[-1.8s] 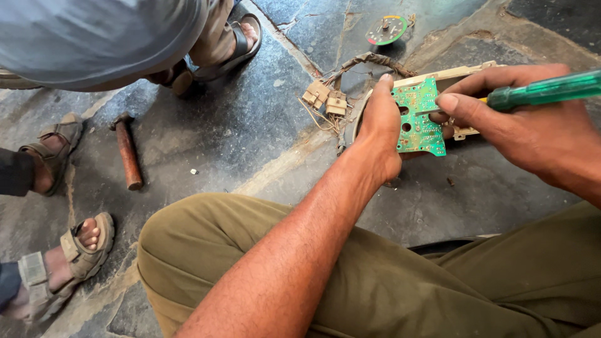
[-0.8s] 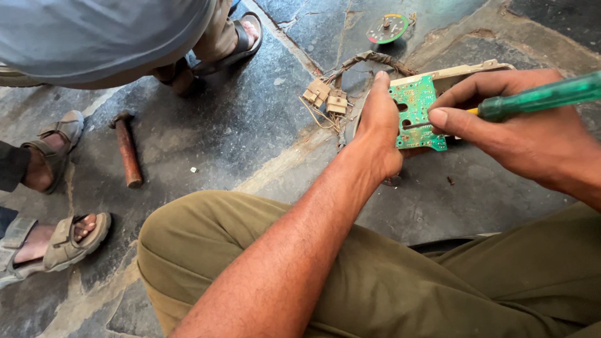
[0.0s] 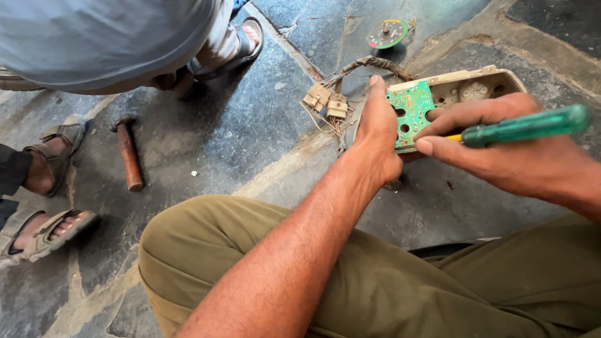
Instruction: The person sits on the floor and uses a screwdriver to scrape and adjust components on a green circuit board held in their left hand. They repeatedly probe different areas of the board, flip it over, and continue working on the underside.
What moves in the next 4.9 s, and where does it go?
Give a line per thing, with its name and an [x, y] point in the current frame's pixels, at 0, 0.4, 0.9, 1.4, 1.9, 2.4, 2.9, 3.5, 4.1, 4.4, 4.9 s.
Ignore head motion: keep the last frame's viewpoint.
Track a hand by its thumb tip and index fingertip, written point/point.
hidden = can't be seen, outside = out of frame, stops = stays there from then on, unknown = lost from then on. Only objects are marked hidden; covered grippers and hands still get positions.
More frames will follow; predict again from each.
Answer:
green-handled screwdriver with yellow collar: [493, 133] [496, 126] [495, 122] [496, 123] [491, 126] [493, 125] [497, 119] [492, 130] [506, 111] [503, 115] [504, 116]
left hand: [375, 79]/[417, 92] [379, 82]/[416, 94] [381, 82]/[417, 94] [382, 83]/[415, 96] [382, 82]/[415, 95] [383, 82]/[415, 95] [384, 81]/[416, 92] [384, 88]/[419, 99] [390, 85]/[424, 100] [392, 76]/[429, 100] [392, 69]/[437, 98]
right hand: [429, 149]/[428, 136] [429, 139]/[437, 136] [428, 135]/[433, 137] [429, 134]/[436, 136] [422, 138]/[435, 144] [427, 139]/[434, 140] [427, 133]/[435, 143] [429, 145]/[440, 149] [437, 120]/[439, 121] [439, 115]/[446, 104] [444, 120]/[446, 107]

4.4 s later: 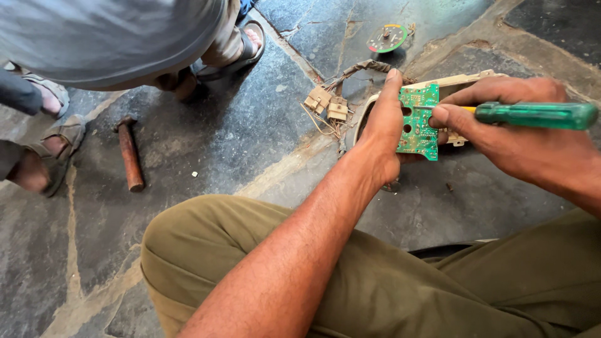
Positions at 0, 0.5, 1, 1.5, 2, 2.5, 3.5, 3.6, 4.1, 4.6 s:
green circuit board: [418, 121] [417, 119] [406, 136] [393, 159] [396, 144] [399, 126] [416, 104] [417, 105] [415, 124] [405, 129]
green-handled screwdriver with yellow collar: [503, 113] [504, 114] [478, 135] [454, 162] [454, 144] [464, 132] [527, 69] [527, 70] [522, 85] [524, 76]
left hand: [393, 75]/[430, 98] [394, 68]/[437, 96] [384, 92]/[420, 116] [374, 118]/[409, 144] [372, 106]/[406, 125] [369, 86]/[407, 104] [379, 64]/[431, 85] [378, 66]/[432, 85] [384, 82]/[413, 112] [377, 85]/[400, 108]
right hand: [440, 113]/[447, 103] [445, 118]/[447, 105] [429, 135]/[432, 123] [416, 162]/[416, 152] [415, 142]/[416, 132] [421, 130]/[424, 120] [469, 70]/[455, 73] [470, 69]/[454, 73] [467, 86]/[461, 92] [469, 80]/[466, 80]

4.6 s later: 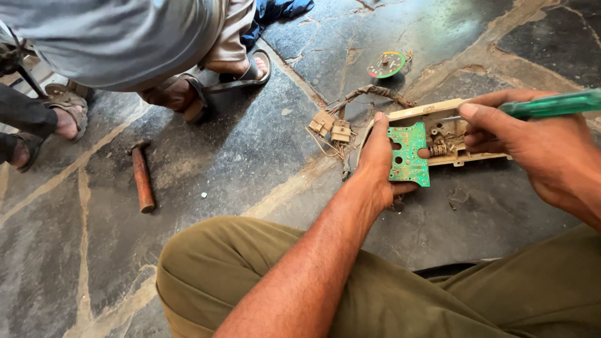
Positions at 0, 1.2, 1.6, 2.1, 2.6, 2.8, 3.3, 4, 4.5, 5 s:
green circuit board: [408, 154] [412, 136] [412, 136] [415, 140] [420, 140] [419, 141] stops
green-handled screwdriver with yellow collar: [521, 110] [505, 115] [512, 108] [516, 109] [489, 124] [470, 141] [463, 150] [460, 155] stops
left hand: [380, 114]/[403, 134] [369, 104]/[410, 126] [367, 104]/[410, 126] [376, 108]/[415, 125] [387, 110]/[420, 125] [386, 113]/[422, 125] [390, 116]/[422, 127] [386, 115]/[416, 127] stops
right hand: [468, 112]/[466, 111] [464, 124]/[458, 129] [472, 113]/[458, 107] [473, 108]/[459, 103] [452, 129]/[440, 112] [440, 151]/[427, 125] [436, 158]/[426, 128] [437, 164]/[422, 133] stops

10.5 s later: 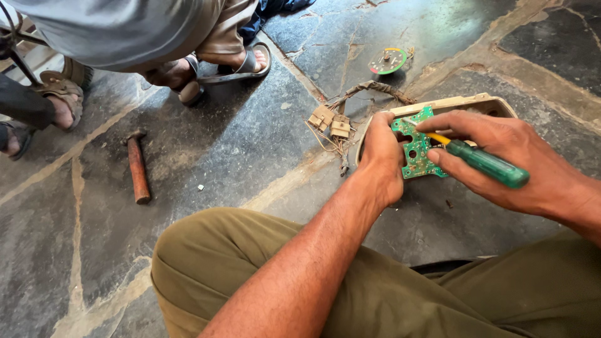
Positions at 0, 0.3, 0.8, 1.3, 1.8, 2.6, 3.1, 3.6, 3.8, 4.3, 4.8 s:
green-handled screwdriver with yellow collar: [464, 151] [462, 154] [464, 155] [461, 154] [465, 151] [466, 149] [461, 156] [464, 155] [481, 136] [468, 143] [467, 145]
right hand: [430, 160]/[424, 130] [430, 161]/[421, 129] [427, 165]/[420, 134] [426, 164]/[419, 135] [428, 161]/[421, 131] [429, 158]/[423, 130] [433, 165]/[418, 134] [425, 160]/[425, 133] [442, 138]/[437, 115] [437, 149]/[429, 122] [435, 150]/[426, 125]

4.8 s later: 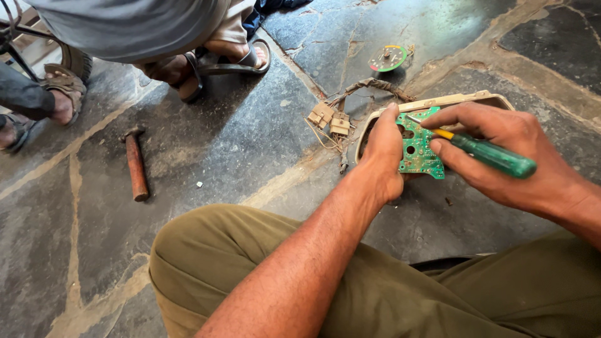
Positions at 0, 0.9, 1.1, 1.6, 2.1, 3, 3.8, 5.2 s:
green-handled screwdriver with yellow collar: [470, 144] [476, 142] [479, 138] [480, 135] [481, 132] [478, 138] stops
right hand: [438, 148]/[430, 123] [438, 145]/[434, 120] [440, 143]/[438, 122] [440, 137]/[439, 116] [441, 132]/[437, 114] [439, 140]/[435, 118] stops

